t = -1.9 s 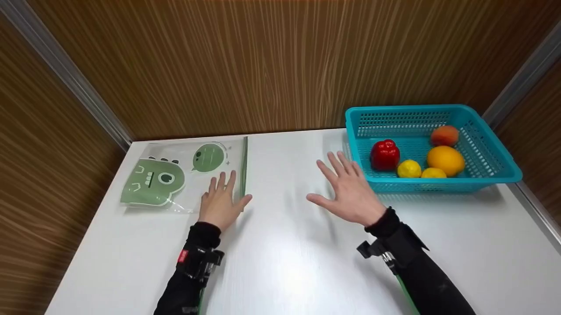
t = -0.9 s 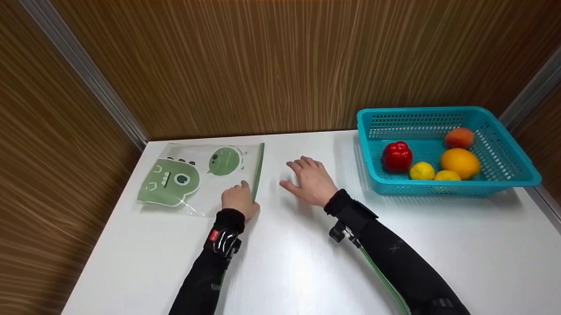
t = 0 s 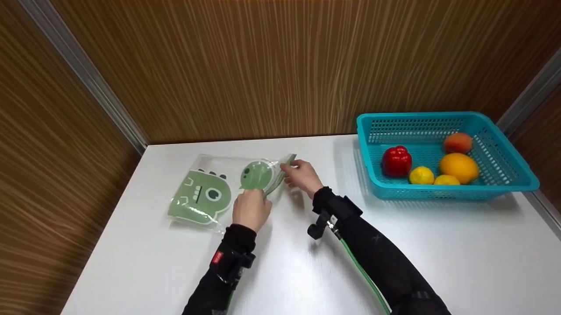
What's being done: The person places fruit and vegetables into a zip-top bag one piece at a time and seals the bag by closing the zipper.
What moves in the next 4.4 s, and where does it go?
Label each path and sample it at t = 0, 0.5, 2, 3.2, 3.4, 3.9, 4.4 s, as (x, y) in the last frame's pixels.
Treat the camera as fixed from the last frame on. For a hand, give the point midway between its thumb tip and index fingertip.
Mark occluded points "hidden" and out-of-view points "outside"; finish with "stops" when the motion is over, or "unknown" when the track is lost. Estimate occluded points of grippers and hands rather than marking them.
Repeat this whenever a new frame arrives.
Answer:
clear zip-top bag with green dinosaur print: (230, 189) (244, 189) (247, 188) (247, 173) (243, 170) (246, 171) (248, 173)
left hand: (267, 202) (280, 203) (286, 196) (249, 175) (238, 172) (250, 176) (263, 180)
right hand: (291, 162) (301, 163) (295, 170) (302, 172) (301, 174) (300, 179) (297, 177)

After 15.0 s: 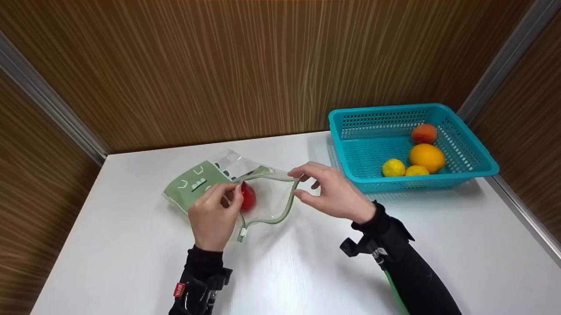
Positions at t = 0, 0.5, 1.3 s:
right hand: (297, 183) (324, 173) unknown

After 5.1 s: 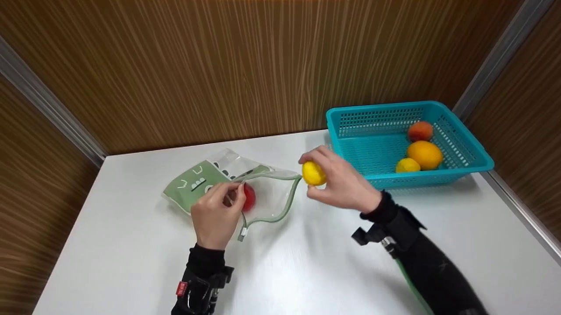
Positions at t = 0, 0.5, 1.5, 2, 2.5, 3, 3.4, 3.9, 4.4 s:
round yellow lemon: (314, 173) (296, 187) (272, 204) (260, 198) stops
right hand: (310, 174) (292, 187) (269, 202) (258, 196) (254, 193) (257, 193) (258, 195) (258, 196) (273, 206)

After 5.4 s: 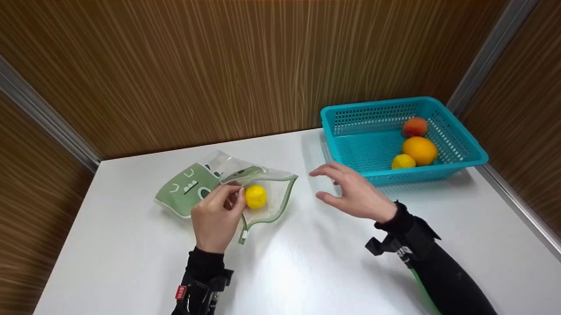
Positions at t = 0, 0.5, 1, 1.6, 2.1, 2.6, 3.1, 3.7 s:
right hand: (318, 183) (366, 155) (394, 149) (396, 159) (396, 164) stops

